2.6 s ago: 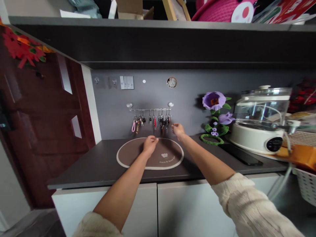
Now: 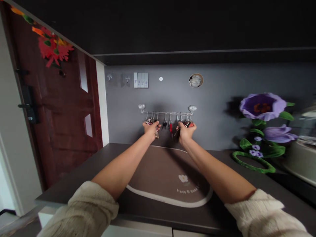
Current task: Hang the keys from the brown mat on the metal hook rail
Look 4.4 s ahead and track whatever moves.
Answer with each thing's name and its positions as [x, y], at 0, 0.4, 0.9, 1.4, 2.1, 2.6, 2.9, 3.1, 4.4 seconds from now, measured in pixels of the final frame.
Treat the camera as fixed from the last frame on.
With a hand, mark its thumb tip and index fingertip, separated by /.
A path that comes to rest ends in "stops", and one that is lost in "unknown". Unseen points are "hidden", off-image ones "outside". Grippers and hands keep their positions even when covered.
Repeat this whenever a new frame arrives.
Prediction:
keys with pink loop strap: [148, 123] [149, 130] [150, 140] [150, 150] [146, 156] [143, 161] [141, 164] stops
keys with tan leather strap: [157, 133] [155, 124] [154, 131] [141, 165] [140, 177] stops
keys with red tag: [171, 128] [171, 128] [171, 128] [171, 128] [169, 126] [187, 158] stops
black-headed silver key: [165, 125] [165, 125] [165, 125] [165, 125] [165, 125] [168, 133] [162, 157] [161, 166] [161, 166]
key bunch with dark brown fob: [182, 125] [184, 122] [195, 122] [189, 172] [183, 178] stops
left hand: [159, 121]/[150, 121] [163, 114]/[153, 109] [167, 123]/[161, 118] [158, 158]/[155, 149] [157, 157]/[149, 158] [151, 151]/[147, 155] [146, 148]/[145, 151] [149, 147]/[148, 147] [149, 143]/[147, 146]

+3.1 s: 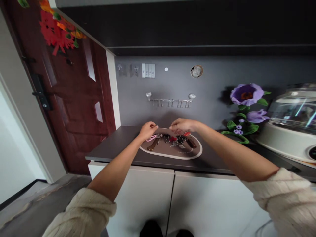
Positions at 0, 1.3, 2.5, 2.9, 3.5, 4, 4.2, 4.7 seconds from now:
keys with pink loop strap: [152, 138] [152, 138] [153, 134] [153, 132] [154, 131] [156, 128] stops
left hand: [158, 126]/[156, 127] [158, 123]/[156, 125] [157, 135]/[156, 135] [157, 129]/[155, 128] [157, 127]/[156, 126] [157, 125]/[157, 127] [157, 126]/[157, 128] [158, 125]/[158, 126]
right hand: [169, 129]/[171, 130] [173, 120]/[172, 123] [164, 132]/[163, 133] [163, 131]/[161, 132] [159, 128]/[158, 128] [162, 125]/[161, 126] stops

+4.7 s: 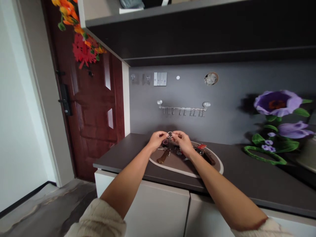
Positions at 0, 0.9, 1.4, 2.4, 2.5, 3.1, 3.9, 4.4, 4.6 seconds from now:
keys with pink loop strap: [169, 138] [162, 121] [161, 120] [161, 123] stops
left hand: [169, 134]/[169, 135] [157, 131]/[159, 133] [156, 130]/[157, 133] [159, 133]/[160, 134] [160, 135]/[161, 135] [164, 144]/[166, 144] [163, 140]/[164, 141] [164, 137]/[165, 138] [165, 137]/[165, 137]
right hand: [173, 134]/[172, 134] [166, 112]/[166, 114] [167, 112]/[166, 113] [170, 120]/[169, 119] [170, 124]/[169, 122] [171, 144]/[168, 143] [169, 145]/[167, 145] [169, 141]/[168, 141] [169, 140]/[167, 140]

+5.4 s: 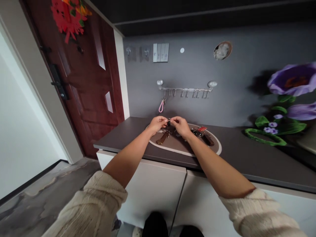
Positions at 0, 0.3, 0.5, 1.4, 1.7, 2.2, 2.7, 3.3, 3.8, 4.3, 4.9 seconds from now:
keys with round black head: [169, 123] [171, 121] [172, 117] [168, 98] [168, 98] [169, 101] stops
keys with tan leather strap: [163, 138] [163, 138] [163, 138] [163, 138] [163, 138] [163, 138] [163, 138] [163, 138] [162, 138] [163, 135] [166, 132]
left hand: [168, 120]/[167, 121] [166, 120]/[167, 120] [164, 120]/[166, 121] [164, 121]/[165, 122] [164, 120]/[165, 122] [163, 120]/[164, 122] [162, 123]/[163, 123] [163, 133]/[165, 131] [163, 132]/[162, 131] [162, 124]/[162, 123] [163, 120]/[164, 119]
right hand: [171, 120]/[170, 121] [173, 118]/[172, 119] [173, 113]/[173, 115] [170, 96]/[171, 96] [170, 96]/[170, 96] [171, 99]/[170, 99] [171, 107]/[171, 105] [176, 122]/[173, 121] [176, 124]/[172, 122] [175, 124]/[172, 123] [172, 122]/[171, 122]

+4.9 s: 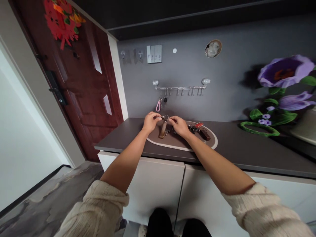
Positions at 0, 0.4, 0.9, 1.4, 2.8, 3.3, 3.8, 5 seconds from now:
keys with tan leather strap: [163, 130] [166, 129] [168, 126] [172, 120] [173, 105] [171, 105] stops
left hand: [161, 118]/[161, 117] [162, 121]/[163, 120] [166, 122]/[166, 120] [161, 118]/[162, 120] [163, 117]/[163, 120] [162, 117]/[163, 120] [164, 119]/[165, 120] [169, 129]/[168, 130]
right hand: [169, 119]/[168, 120] [170, 118]/[170, 119] [173, 115]/[172, 117] [173, 108]/[173, 111] [172, 95]/[170, 95] [172, 98]/[170, 98] [173, 101]/[172, 100] [175, 123]/[172, 121]

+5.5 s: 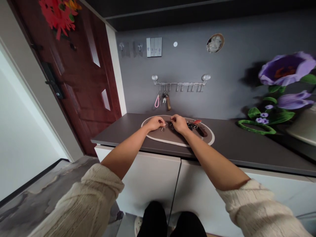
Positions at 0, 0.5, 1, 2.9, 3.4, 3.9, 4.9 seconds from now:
small silver keys on ring: [163, 128] [164, 124] [164, 120] hidden [171, 98] [169, 97] [169, 97]
left hand: [166, 125]/[165, 125] [165, 119]/[164, 120] [165, 115]/[164, 116] [165, 117]/[165, 120] [165, 117]/[165, 120] [166, 120]/[165, 120] [170, 121]/[171, 119]
right hand: [172, 120]/[170, 119] [168, 122]/[166, 120] [166, 118]/[165, 118] unknown

